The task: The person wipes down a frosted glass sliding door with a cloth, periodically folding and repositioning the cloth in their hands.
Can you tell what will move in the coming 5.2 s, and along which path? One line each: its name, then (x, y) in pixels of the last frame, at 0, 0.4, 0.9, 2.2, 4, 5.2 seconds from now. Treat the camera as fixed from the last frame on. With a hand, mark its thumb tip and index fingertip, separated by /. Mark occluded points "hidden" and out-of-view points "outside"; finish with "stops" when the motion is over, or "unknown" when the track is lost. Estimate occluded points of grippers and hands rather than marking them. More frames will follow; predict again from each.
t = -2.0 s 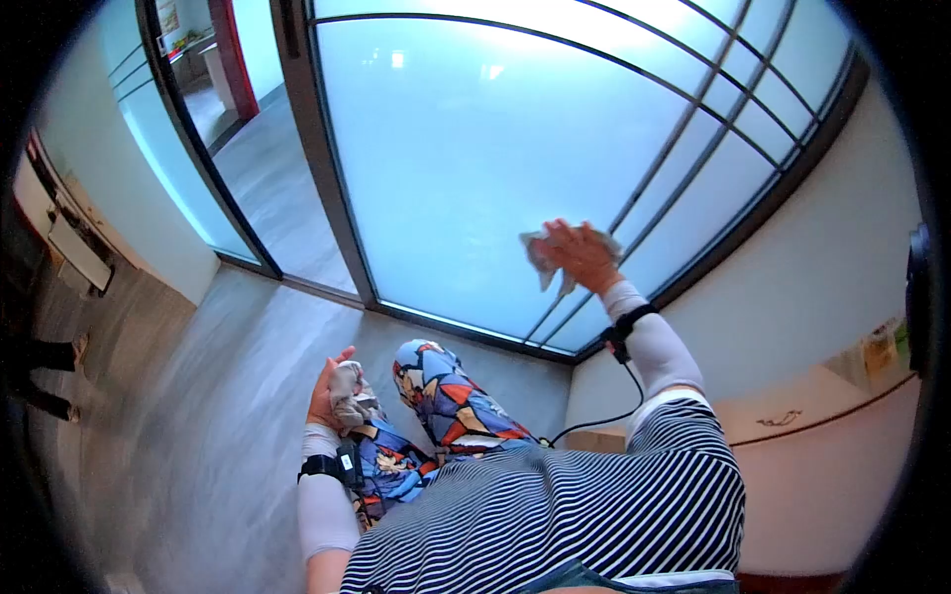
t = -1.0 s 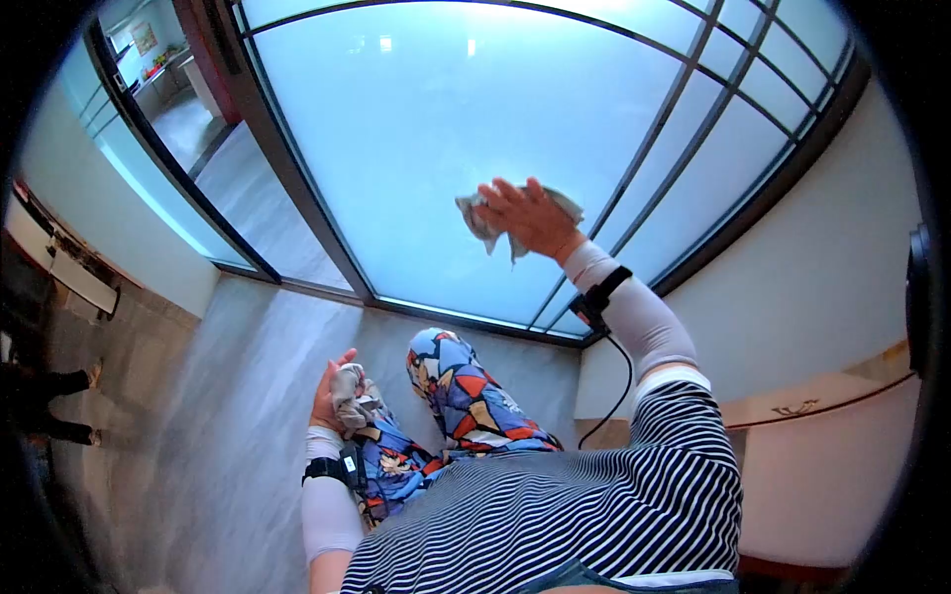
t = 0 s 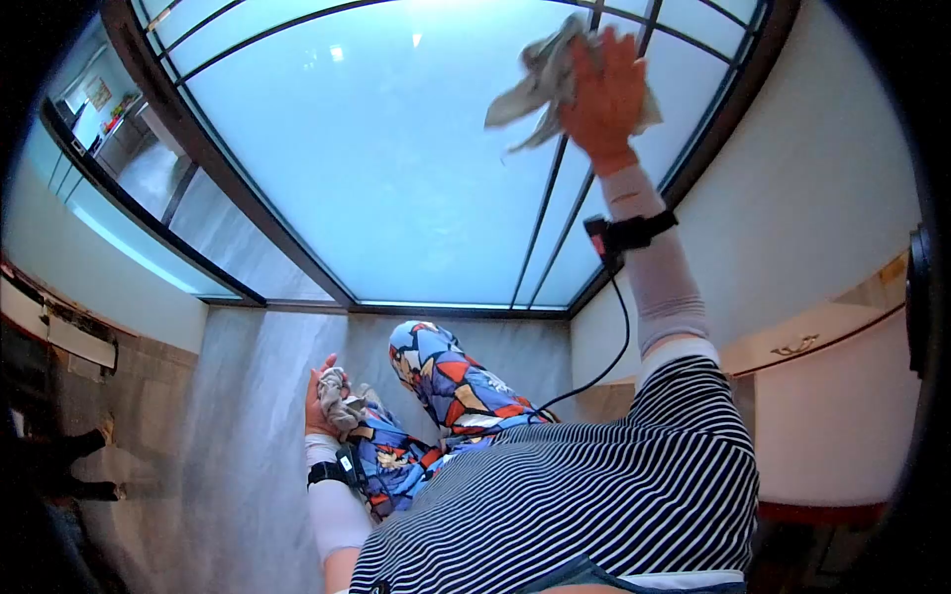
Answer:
light gray cloth: (562, 82) (525, 210) (611, 170) (560, 241) (508, 300) (478, 308)
crumpled beige cloth: (340, 399) (334, 402) (341, 399) (340, 401) (312, 375) (317, 369)
left hand: (311, 368)/(334, 357) (307, 370)/(330, 359) (312, 368)/(335, 357) (308, 369)/(332, 357) (280, 344)/(305, 333) (285, 344)/(313, 336)
right hand: (548, 74)/(568, 32) (517, 205)/(502, 191) (609, 169)/(635, 134) (579, 234)/(563, 229) (503, 304)/(508, 300) (474, 314)/(481, 309)

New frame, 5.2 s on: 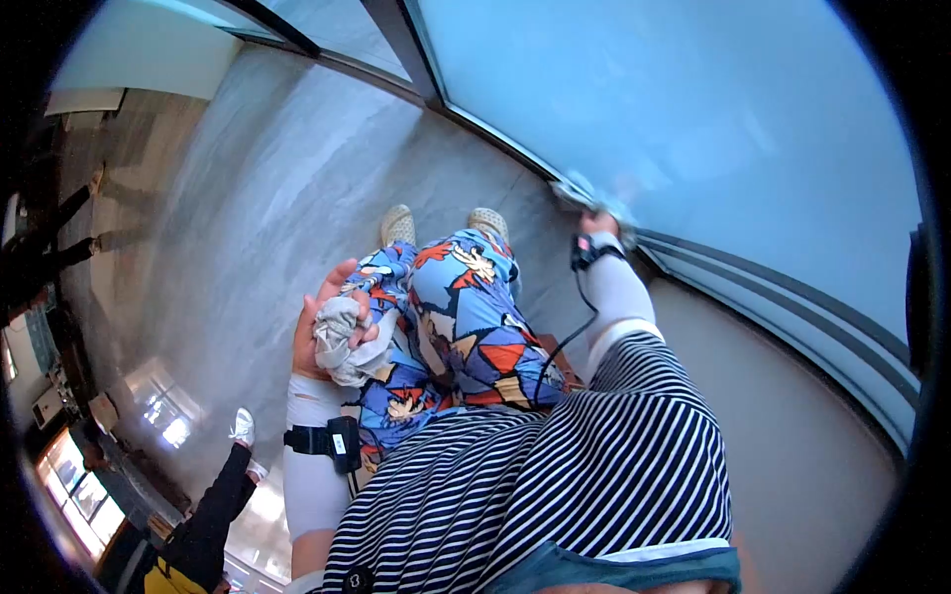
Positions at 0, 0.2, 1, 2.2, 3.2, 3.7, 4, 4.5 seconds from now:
light gray cloth: (591, 203) (630, 236) (432, 67) (546, 147) (704, 166) (565, 171) (493, 132) (659, 186)
crumpled beige cloth: (349, 339) (345, 341) (325, 339) (307, 350) (317, 352) (314, 352) (314, 354) (325, 359)
left hand: (300, 292)/(351, 262) (294, 296)/(349, 264) (276, 290)/(335, 258) (254, 293)/(312, 262) (273, 304)/(326, 275) (271, 302)/(324, 273) (269, 298)/(323, 267) (279, 307)/(331, 278)
right hand: (583, 209)/(594, 205) (618, 237)/(626, 239) (452, 61)/(443, 51) (546, 154)/(543, 145) (747, 189)/(737, 160) (556, 171)/(554, 164) (484, 137)/(483, 125) (696, 195)/(690, 177)

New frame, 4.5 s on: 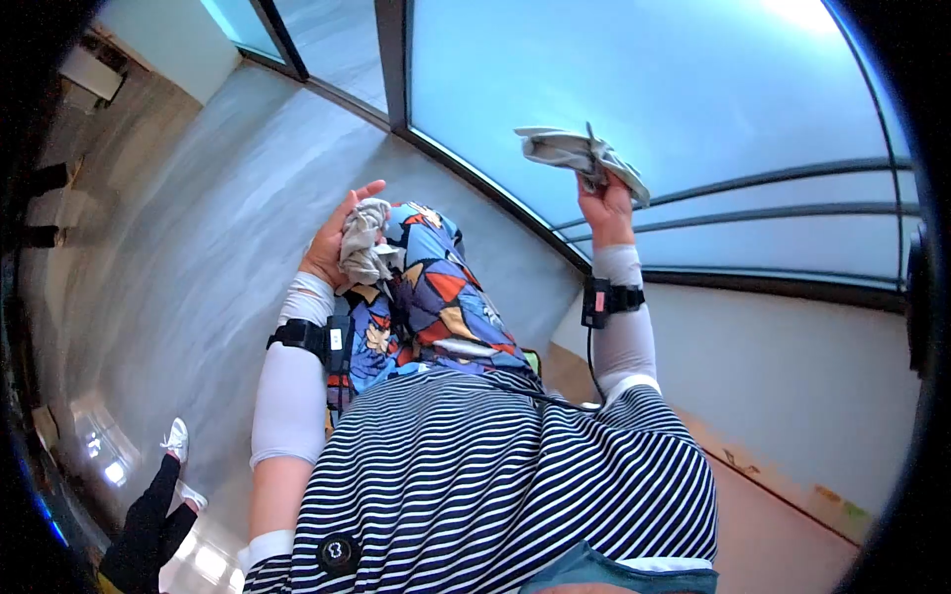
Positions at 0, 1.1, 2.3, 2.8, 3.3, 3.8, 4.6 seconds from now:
light gray cloth: (585, 156) (501, 158) (512, 158) (629, 192) (548, 208) (531, 122) (586, 217)
left hand: (352, 188)/(383, 185) (353, 185)/(384, 183) (350, 196)/(380, 191) (350, 203)/(378, 198) (346, 203)/(375, 196) (353, 201)/(383, 196) (346, 212)/(374, 205)
right hand: (609, 158)/(604, 150) (515, 149)/(509, 143) (525, 151)/(519, 145) (652, 199)/(646, 189) (545, 213)/(545, 208) (556, 114)/(548, 108) (603, 208)/(604, 206)

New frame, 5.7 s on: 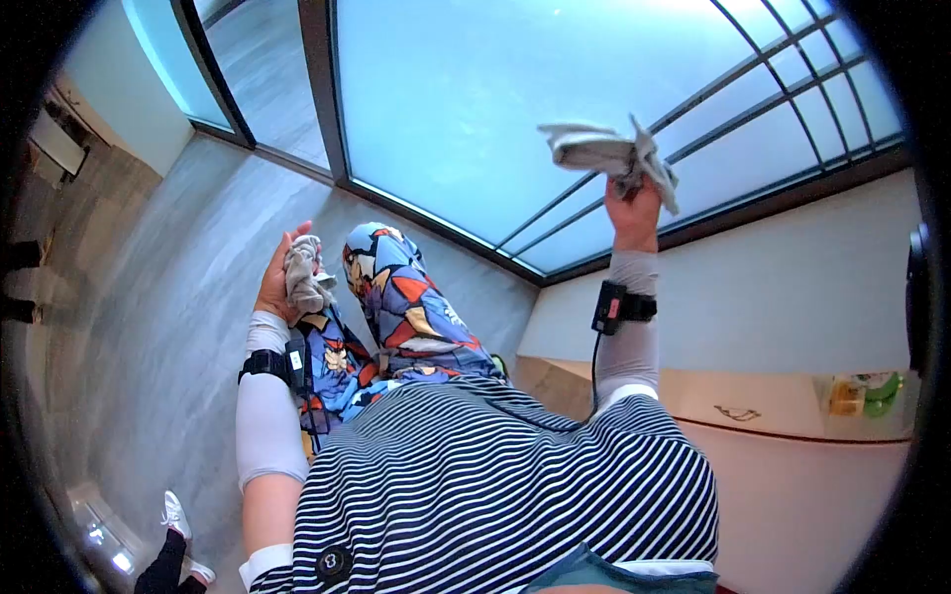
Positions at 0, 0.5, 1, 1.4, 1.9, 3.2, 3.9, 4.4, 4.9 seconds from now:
light gray cloth: (617, 154) (513, 200) (553, 132) (600, 158) (431, 213) (398, 209) (548, 62) (542, 77) outside
crumpled beige cloth: (308, 275) (307, 275) (312, 272) (309, 274) (383, 296) (369, 308) (352, 298) (306, 278) (305, 279)
left hand: (285, 232)/(311, 225) (285, 231)/(311, 222) (290, 229)/(316, 222) (289, 232)/(314, 223) (403, 238)/(412, 225) (341, 239)/(375, 231) (314, 229)/(364, 223) (271, 232)/(298, 221) (273, 232)/(300, 222)
right hand: (651, 160)/(641, 148) (525, 185)/(522, 182) (584, 119)/(568, 110) (579, 144)/(582, 125) (430, 215)/(419, 190) (473, 146)/(466, 137) (562, 82)/(585, 43) (563, 97)/(555, 79) outside

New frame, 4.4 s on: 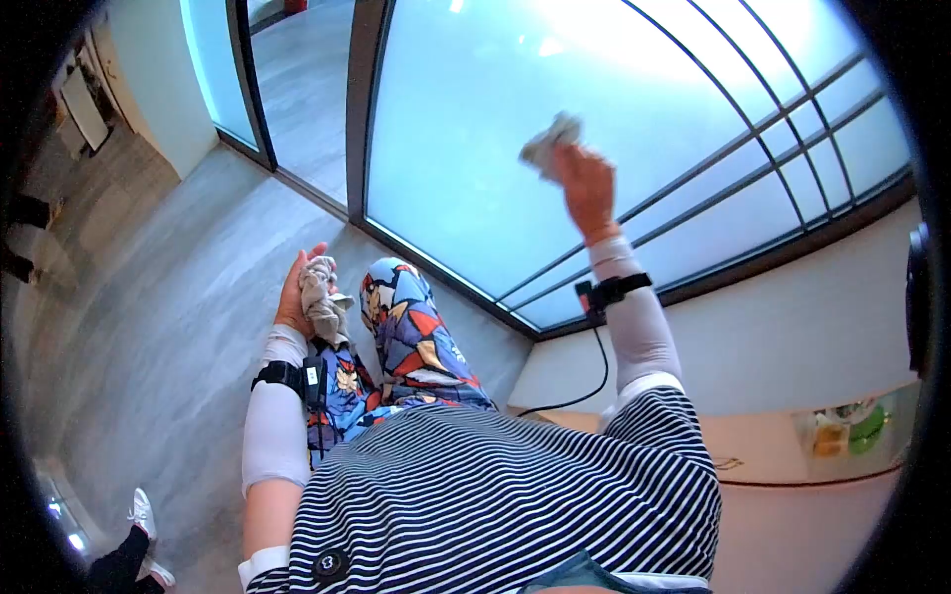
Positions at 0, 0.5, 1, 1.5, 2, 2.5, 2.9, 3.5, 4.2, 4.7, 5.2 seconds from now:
light gray cloth: (551, 147) (682, 56) (490, 156) (649, 98) (471, 67) (600, 175) outside (484, 143) hidden (400, 5) (606, 156)
right hand: (567, 165)/(562, 150) (677, 78)/(706, 57) (510, 173)/(493, 153) (654, 121)/(672, 92) (498, 80)/(494, 50) (611, 187)/(618, 156) outside (509, 144)/(489, 128) unknown

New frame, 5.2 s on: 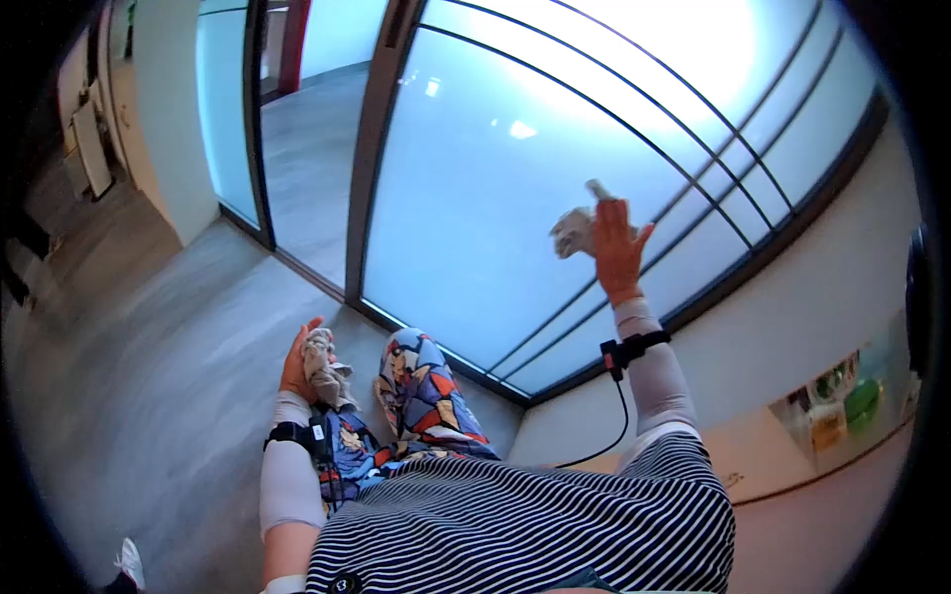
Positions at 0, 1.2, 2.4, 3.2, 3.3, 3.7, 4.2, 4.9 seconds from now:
light gray cloth: (580, 227) (592, 287) (666, 261) (593, 331) (579, 342) (579, 311) (600, 277) (533, 357)
right hand: (603, 231)/(600, 203) (614, 290)/(611, 266) (656, 269)/(696, 260) (591, 327)/(598, 328) (579, 336)/(580, 332) (589, 300)/(584, 295) (604, 276)/(605, 267) (541, 341)/(535, 339)

